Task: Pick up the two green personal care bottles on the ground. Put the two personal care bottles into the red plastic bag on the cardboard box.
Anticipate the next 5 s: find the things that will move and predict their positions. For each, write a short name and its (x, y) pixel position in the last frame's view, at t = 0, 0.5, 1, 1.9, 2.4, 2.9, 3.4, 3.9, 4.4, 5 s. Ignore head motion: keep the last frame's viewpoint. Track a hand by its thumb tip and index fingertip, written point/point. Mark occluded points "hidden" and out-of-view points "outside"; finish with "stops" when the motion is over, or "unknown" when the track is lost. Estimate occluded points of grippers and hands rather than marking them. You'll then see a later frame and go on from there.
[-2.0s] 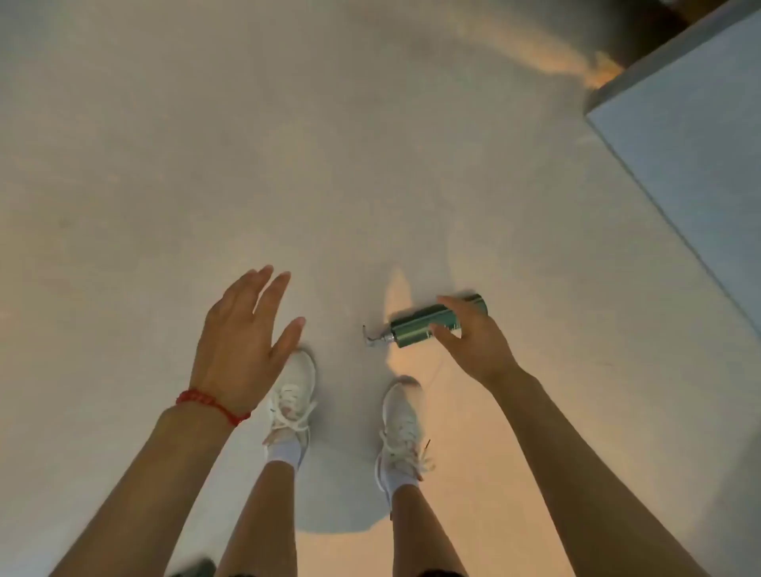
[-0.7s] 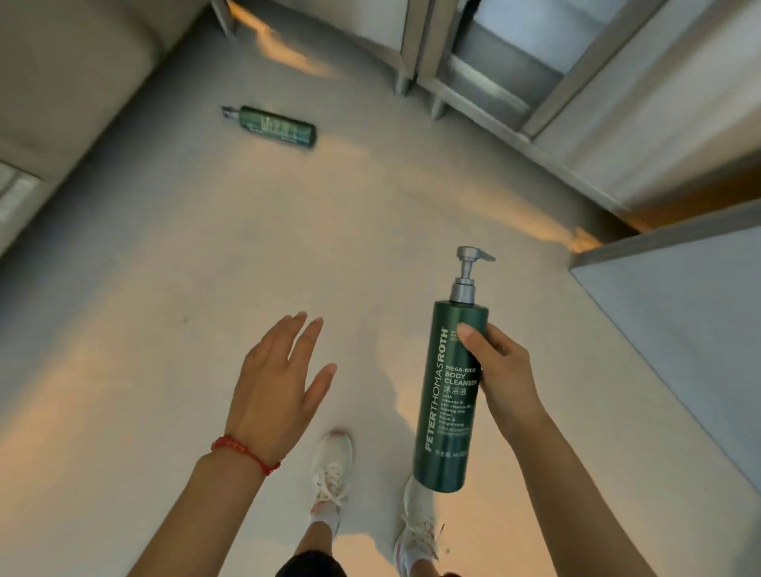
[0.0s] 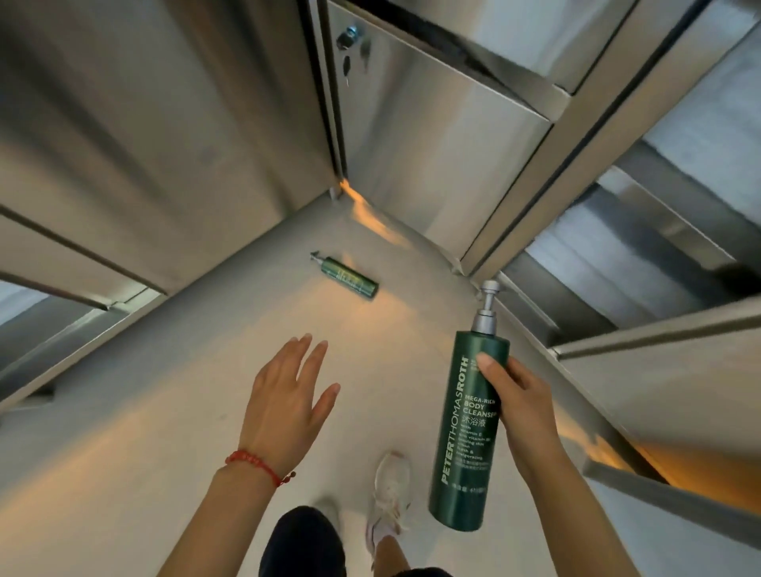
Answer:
green pump bottle: (468, 422) (413, 268) (383, 236) (375, 256) (350, 232) (284, 133) (183, 82) outside hidden hidden
green pump bottle: (347, 276) (347, 276) (347, 276) (346, 273) (317, 275) (232, 206) (75, 192) outside hidden hidden
left hand: (337, 373)/(318, 351) (308, 245)/(296, 260) (318, 240)/(306, 236) (335, 261)/(332, 266) (297, 262)/(295, 263) (204, 186)/(195, 180) (15, 178)/outside outside unknown
right hand: (478, 365)/(468, 355) (409, 225)/(407, 233) (371, 212)/(371, 215) (365, 241)/(366, 245) (332, 208)/(335, 219) (249, 87)/(260, 117) (97, 19)/(111, 37) outside unknown

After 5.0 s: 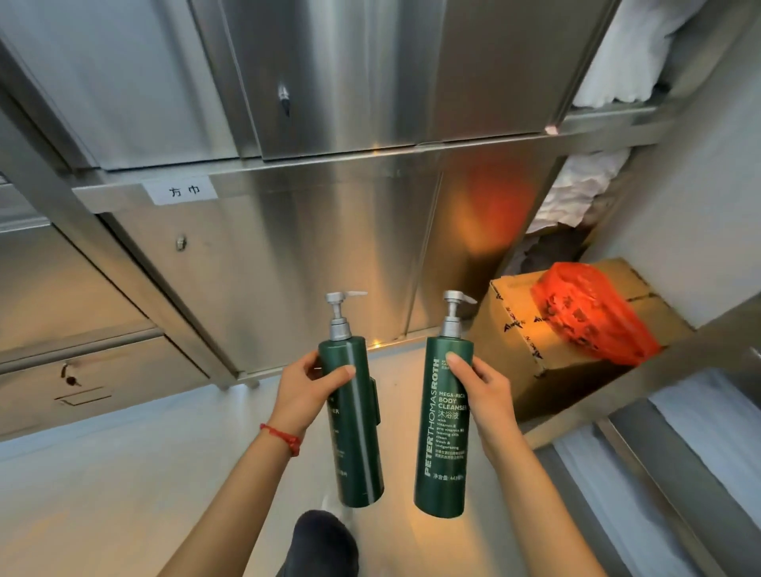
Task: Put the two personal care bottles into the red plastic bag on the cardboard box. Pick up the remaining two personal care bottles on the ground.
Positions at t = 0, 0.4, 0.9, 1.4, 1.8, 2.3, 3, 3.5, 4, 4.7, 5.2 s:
green pump bottle: (445, 419) (442, 321) (543, 303) (634, 285) (654, 292) (643, 304) (636, 300) (632, 295) (624, 297) stops
green pump bottle: (352, 414) (385, 294) (495, 251) (588, 238) (619, 249) (614, 273) (616, 281) (612, 278) stops
left hand: (353, 366)/(342, 350) (401, 261)/(398, 246) (517, 230)/(521, 215) (609, 223)/(616, 209) (632, 243)/(641, 225) (620, 271)/(628, 257) (616, 281)/(630, 265) (612, 275)/(628, 260) (596, 254)/(595, 251) (508, 243)/(505, 233) (420, 243)/(407, 245)
right hand: (445, 357)/(441, 356) (452, 266)/(451, 267) (565, 254)/(566, 253) (663, 248)/(679, 250) (666, 262)/(696, 271) (638, 282)/(670, 283) (627, 280)/(656, 279) (622, 280)/(655, 277) (626, 286)/(649, 292) (554, 260)/(573, 252) (466, 258)/(479, 244)

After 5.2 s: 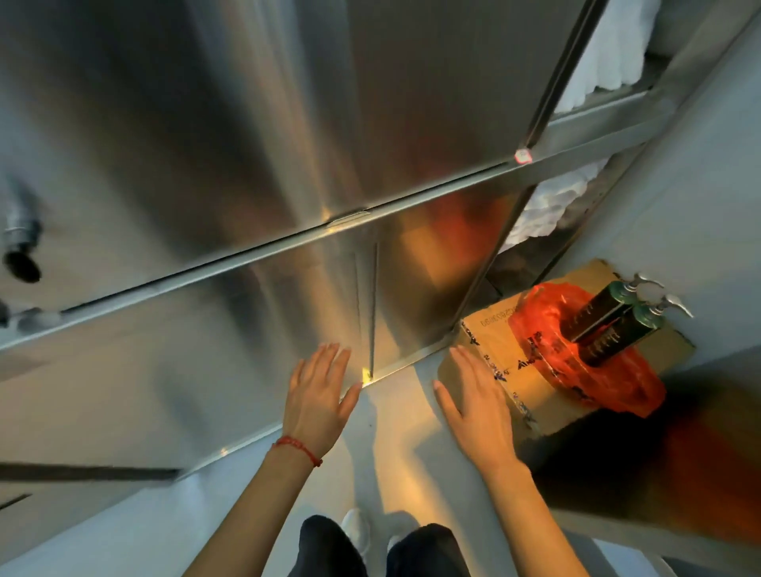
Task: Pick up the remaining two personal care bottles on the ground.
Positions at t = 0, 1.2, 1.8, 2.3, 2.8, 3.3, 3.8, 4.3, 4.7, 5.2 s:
left hand: (362, 373)/(346, 356) outside outside outside outside outside outside outside outside outside
right hand: (434, 378)/(449, 345) outside outside (194, 572)/(212, 570) outside outside outside outside outside outside

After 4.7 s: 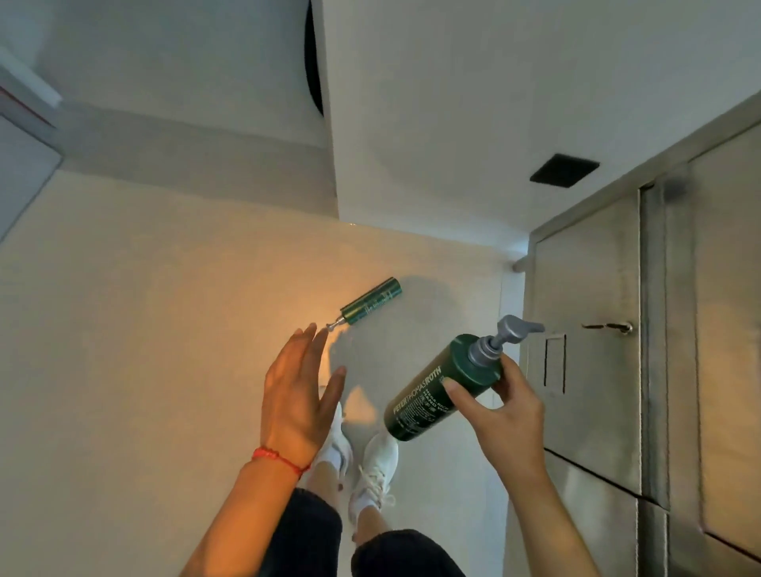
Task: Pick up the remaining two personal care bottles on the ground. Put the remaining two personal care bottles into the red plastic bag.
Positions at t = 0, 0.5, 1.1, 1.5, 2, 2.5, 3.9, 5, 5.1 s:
green pump bottle: (445, 385) (385, 296) (395, 302) (387, 299) (367, 276) (270, 211) hidden hidden hidden
green pump bottle: (370, 301) (370, 301) (370, 301) (367, 305) (323, 306) (178, 283) hidden hidden hidden
left hand: (344, 361)/(324, 335) (312, 291)/(302, 282) (348, 305)/(353, 320) (346, 301)/(344, 311) (311, 287)/(306, 275) (133, 208)/(129, 199) unknown
right hand: (443, 388)/(468, 349) (387, 299)/(403, 278) (400, 304)/(401, 287) (390, 296)/(393, 285) (370, 266)/(367, 249) (261, 150)/(241, 126) unknown

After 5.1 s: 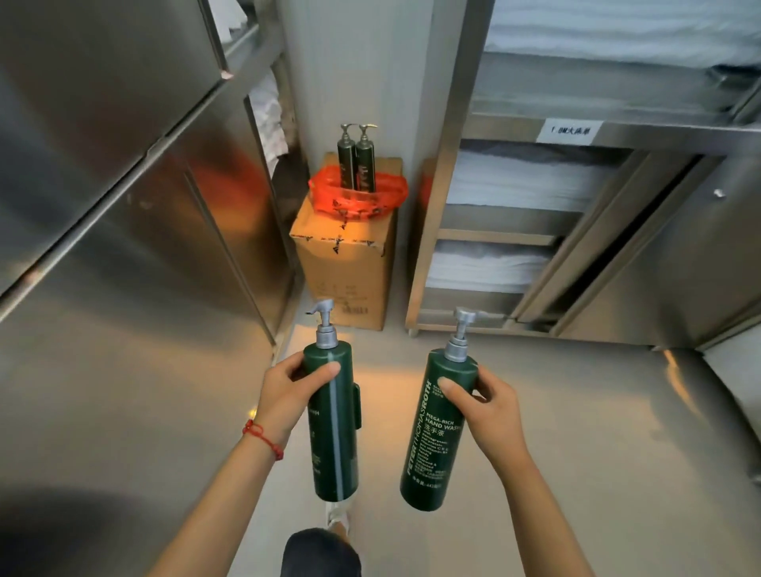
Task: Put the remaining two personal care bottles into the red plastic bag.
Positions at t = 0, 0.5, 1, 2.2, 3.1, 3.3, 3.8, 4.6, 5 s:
green pump bottle: (439, 424) (389, 213) (383, 133) (370, 130) (366, 149) stops
green pump bottle: (332, 415) (323, 209) (339, 138) (334, 133) (349, 152) stops
left hand: (336, 365)/(333, 357) (328, 198)/(325, 188) (340, 139)/(333, 123) (346, 148)/(330, 143) (357, 171)/(346, 161) (355, 173)/(344, 163) (348, 171)/(337, 161) (312, 183)/(305, 189) (317, 178)/(315, 175)
right hand: (439, 385)/(445, 369) (394, 207)/(398, 193) (379, 136)/(388, 122) (363, 143)/(380, 139) (358, 163)/(372, 160) (357, 167)/(371, 160) (363, 173)/(377, 165) (401, 192)/(410, 197) (401, 187)/(400, 187)

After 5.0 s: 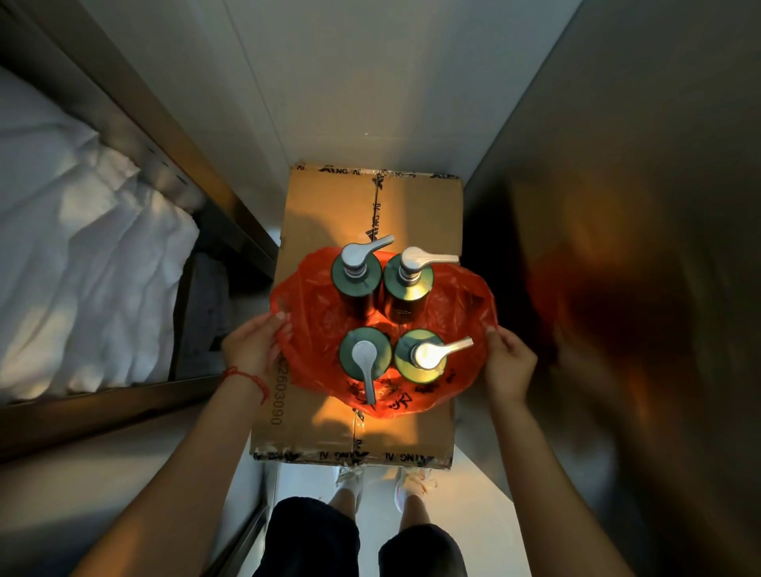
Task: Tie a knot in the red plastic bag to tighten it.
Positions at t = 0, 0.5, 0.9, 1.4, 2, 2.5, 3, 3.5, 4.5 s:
red plastic bag: (384, 333) (380, 328) (381, 324) (377, 325) (380, 328) (396, 322) (408, 336) (391, 329) (392, 313)
left hand: (285, 316)/(280, 310) (275, 300)/(278, 292) (267, 300)/(269, 289) (275, 304)/(282, 296) (275, 305)/(283, 298) (247, 253)/(262, 238) (397, 269)/(403, 250) (404, 215)/(422, 187) (433, 208)/(449, 219)
right hand: (488, 328)/(483, 321) (480, 327)/(479, 315) (507, 308)/(507, 298) (469, 307)/(471, 308) (489, 294)/(486, 288) (592, 248)/(578, 240) (495, 246)/(475, 248) (433, 232)/(420, 233) (462, 204)/(448, 192)

